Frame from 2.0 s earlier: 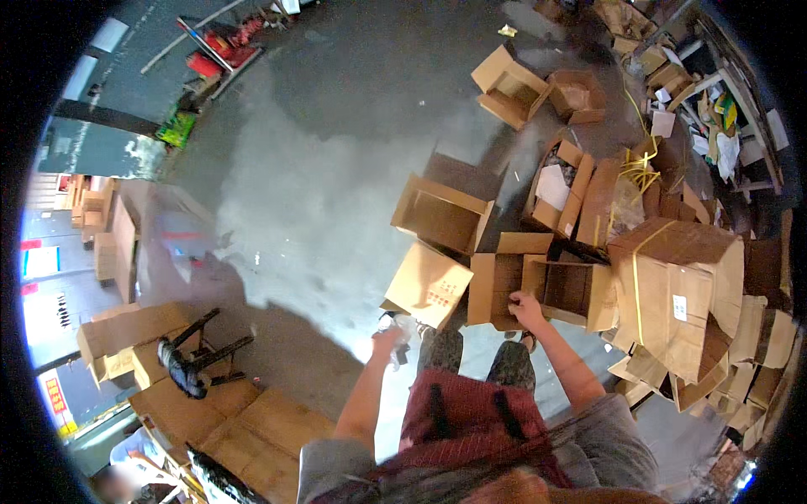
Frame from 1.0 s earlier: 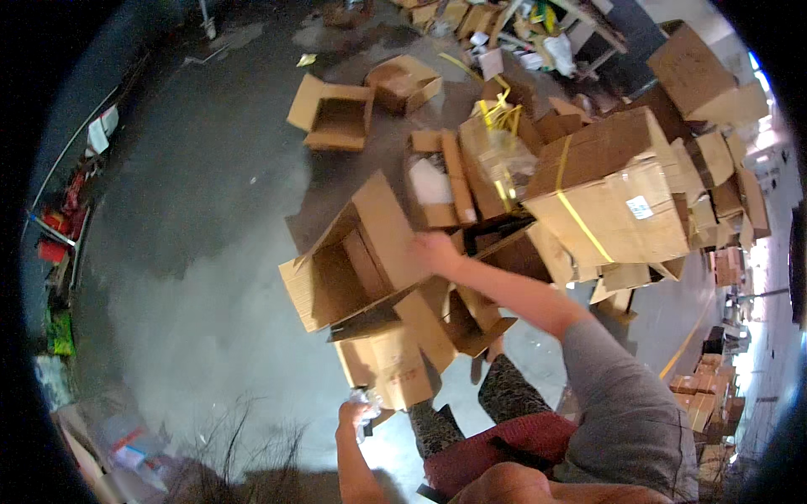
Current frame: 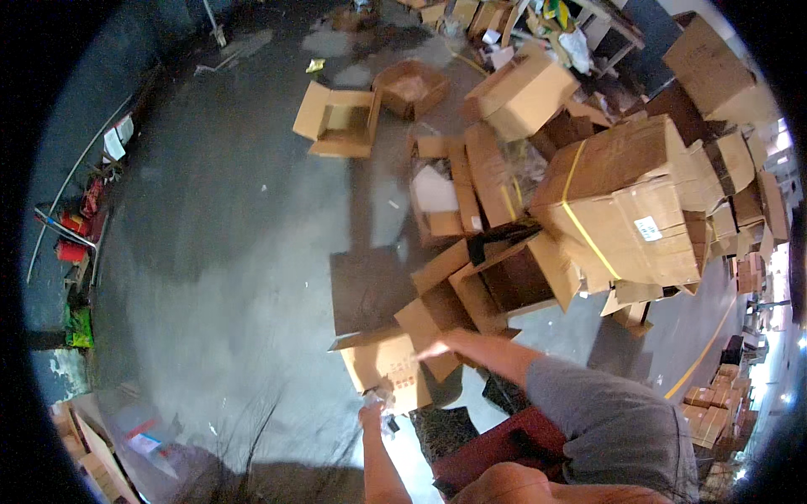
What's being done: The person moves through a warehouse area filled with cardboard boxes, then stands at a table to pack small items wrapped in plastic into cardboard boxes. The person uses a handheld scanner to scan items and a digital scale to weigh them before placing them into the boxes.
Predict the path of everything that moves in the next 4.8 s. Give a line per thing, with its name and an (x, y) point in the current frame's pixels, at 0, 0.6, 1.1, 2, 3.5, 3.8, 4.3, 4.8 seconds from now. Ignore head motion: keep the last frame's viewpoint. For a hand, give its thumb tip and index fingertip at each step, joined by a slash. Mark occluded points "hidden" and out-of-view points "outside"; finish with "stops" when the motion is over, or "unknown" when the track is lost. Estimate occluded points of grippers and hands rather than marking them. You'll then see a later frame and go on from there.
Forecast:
pale cardboard box with red print: (385, 369) (375, 335) (680, 52) hidden (731, 165) stops
cardboard box with spread flaps: (441, 318) (441, 318) (441, 318) (441, 318) (663, 12) (700, 57) (727, 102) hidden
open brown cardboard carton: (517, 280) (517, 280) (517, 280) (517, 280) (681, 84) (704, 128) (704, 128) hidden
large empty box with yellow strap: (620, 208) (620, 208) (620, 208) (620, 208) (620, 208) (611, 197) (566, 163) (583, 152)
black metal leg in plastic wrap: (381, 406) (385, 405) (649, 107) (394, 367) outside (669, 22) (722, 128) (649, 167)
black metal leg with mounting plate: hidden (406, 414) (660, 89) hidden hidden (670, 10) (722, 114) hidden
left hand: (385, 410)/(377, 409) (380, 396)/(376, 390) (658, 120)/(640, 95) (408, 364)/(392, 370) unknown
right hand: (408, 362)/(413, 343) (418, 371)/(423, 338) (691, 202)/(696, 179) (515, 327)/(521, 327) (723, 138)/(712, 125) (704, 210)/(702, 206) (650, 239)/(643, 239) (690, 214)/(674, 208)

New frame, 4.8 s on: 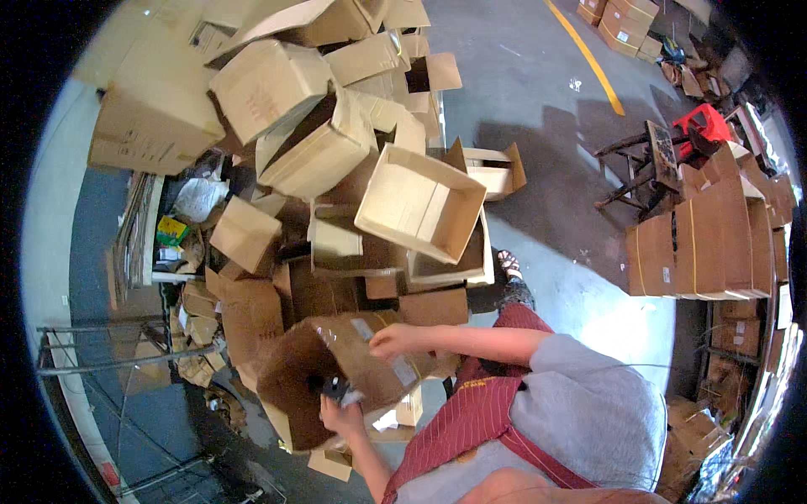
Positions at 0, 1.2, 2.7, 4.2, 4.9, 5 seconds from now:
large empty box with yellow strap: (338, 375) (359, 403) (369, 364) (311, 411) (338, 416) (338, 416)
small cardboard box with red stamp: (485, 173) (479, 114) (276, 277) stops
black metal leg in plastic wrap: (342, 392) (344, 357) (419, 302) (375, 443) (474, 340) (483, 349)
black metal leg with mounting plate: hidden hidden hidden (389, 428) (498, 347) (507, 351)
left hand: (348, 393)/(331, 390) (353, 349)/(348, 360) (421, 299)/(409, 293) (375, 445)/(372, 444) (470, 346)/(468, 340) (483, 354)/(480, 348)
right hand: (374, 350)/(369, 339) (513, 116)/(509, 116) (332, 307)/(320, 307) (320, 402)/(296, 391) (583, 291)/(579, 287) (609, 305)/(605, 302)

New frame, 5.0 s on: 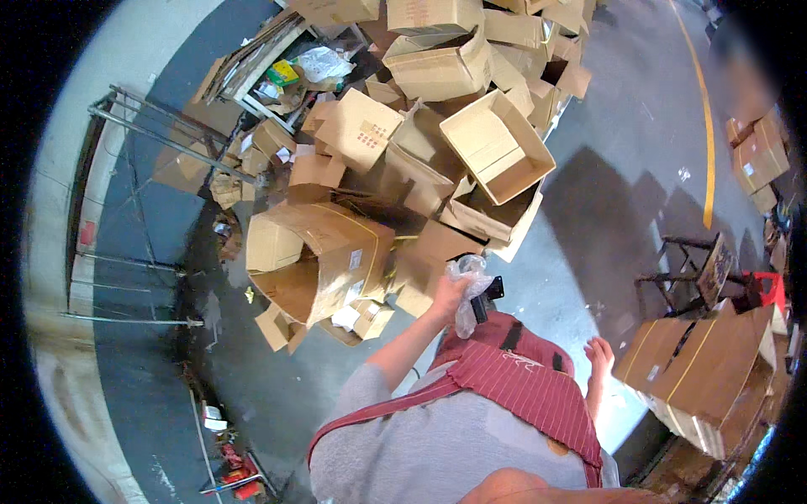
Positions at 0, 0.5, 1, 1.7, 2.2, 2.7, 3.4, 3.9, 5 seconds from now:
large empty box with yellow strap: (319, 262) (319, 262) (301, 232) (314, 201) (331, 215) (334, 223) (368, 305) hidden hidden
black metal leg in plastic wrap: (469, 280) (308, 352) (282, 282) (339, 252) (376, 284) (378, 286) (513, 393) (587, 498) outside
black metal leg with mounting plate: (485, 297) (328, 349) (298, 295) (332, 243) hidden hidden (500, 414) (591, 503) outside
left hand: (465, 283)/(467, 278) (310, 343)/(310, 340) (281, 280)/(285, 275) (346, 250)/(344, 242) (377, 290)/(376, 280) (374, 288)/(370, 286) (517, 398)/(523, 395) (619, 471)/(622, 476) outside
right hand: (593, 343)/(591, 339) (565, 362)/(565, 357) (317, 242)/(352, 234) (372, 181)/(378, 166) (397, 211)/(432, 187) (394, 233)/(424, 217) (497, 428)/(504, 410) (576, 502)/(589, 493) outside

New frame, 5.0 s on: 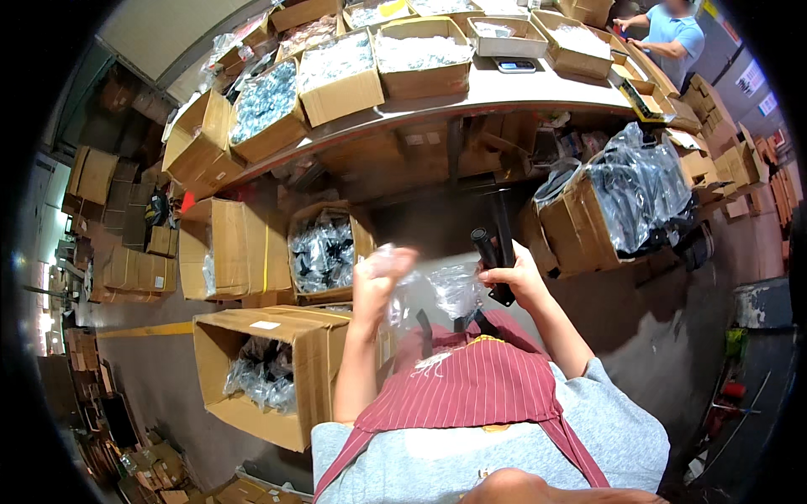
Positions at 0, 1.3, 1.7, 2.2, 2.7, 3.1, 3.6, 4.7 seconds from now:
black metal leg in plastic wrap: (485, 255) (470, 117) (504, 88) (526, 73) (547, 83) (510, 39) stops
black metal leg with mounting plate: (503, 239) (473, 88) (512, 59) (537, 58) (565, 67) (534, 26) (552, 26) (542, 23)
left hand: (409, 265)/(409, 257) (437, 108)/(440, 107) (480, 61)/(483, 60) (533, 57)/(533, 48) (541, 73)/(542, 68) (500, 32)/(501, 28) (484, 28)/(487, 27) (514, 15)/(505, 8)
right hand: (482, 275)/(488, 252) (467, 89)/(463, 95) (519, 60)/(494, 60) (539, 56)/(524, 57) (557, 66)/(555, 69) (527, 25)/(525, 28) (544, 26)/(537, 29) (529, 22)/(530, 26)

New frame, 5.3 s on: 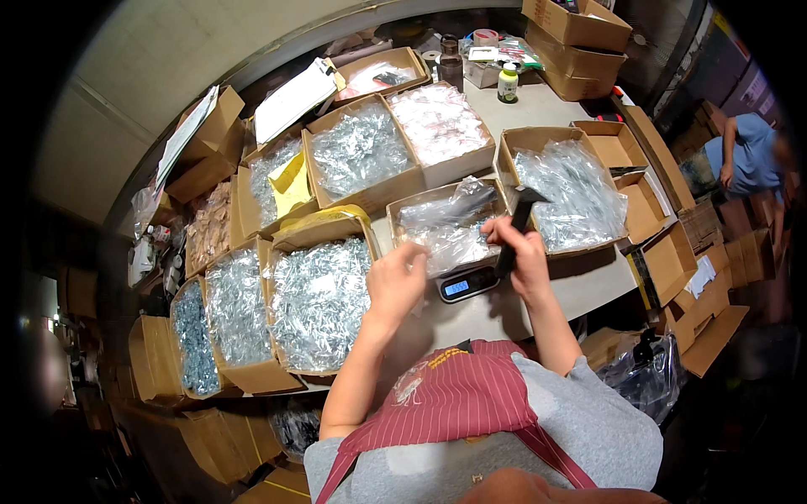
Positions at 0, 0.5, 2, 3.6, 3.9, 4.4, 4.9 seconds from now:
black metal leg with mounting plate: (516, 229) (486, 239) (350, 446) hidden hidden hidden hidden
left hand: (423, 255)/(424, 253) (425, 250)/(427, 248) (341, 467)/(345, 460) (332, 456)/(326, 453) (352, 445)/(350, 444) (355, 443)/(352, 438) (363, 466)/(357, 461)
right hand: (502, 222)/(491, 232) (450, 246)/(447, 239) (372, 447)/(367, 433) (369, 402)/(352, 394) (385, 466)/(373, 455) (420, 449)/(414, 441) (381, 420)/(376, 414)

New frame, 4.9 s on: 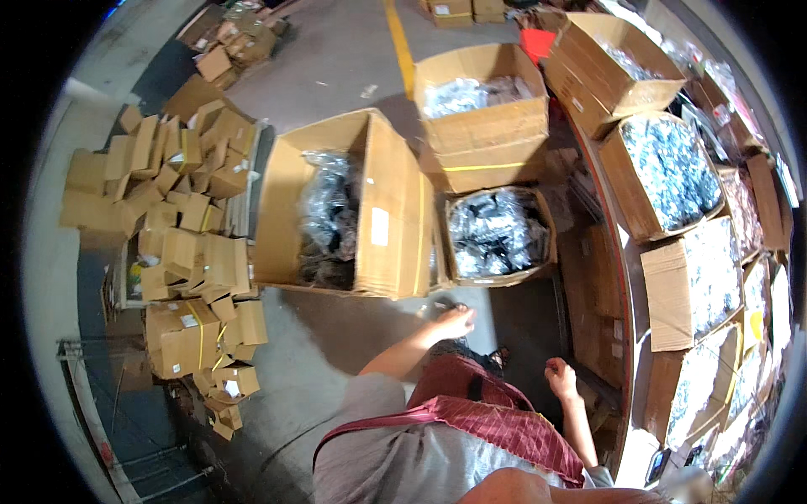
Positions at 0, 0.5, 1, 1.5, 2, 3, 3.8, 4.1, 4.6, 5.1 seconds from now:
large box of bagged black legs: (343, 208) (342, 212) (354, 227) (383, 248) (471, 218) (488, 208) (471, 210) (471, 210) (471, 210) hidden
bagged black leg with square plate: hidden hidden hidden hidden hidden hidden (562, 110) (590, 119) (714, 341) (680, 473)
bagged black leg with square plate: hidden hidden hidden hidden hidden hidden (573, 146) (625, 175) (691, 409) (671, 480)
left hand: (467, 327)/(468, 314) (257, 244)/(262, 249) (286, 228)/(277, 229) (292, 272)/(293, 267) (399, 197)/(403, 190) (553, 211)/(554, 194) (560, 160)/(578, 149) (614, 194)/(641, 174) (705, 374)/(717, 351) (666, 487)/(674, 481)
right hand: (546, 369)/(549, 361) (390, 241)/(419, 246) (393, 226)/(412, 242) (471, 300)/(486, 309) (547, 322)/(540, 338) (526, 268)/(519, 283) (587, 266)/(592, 264) (618, 234)/(646, 219) (678, 409)/(692, 397) (668, 479)/(679, 474)

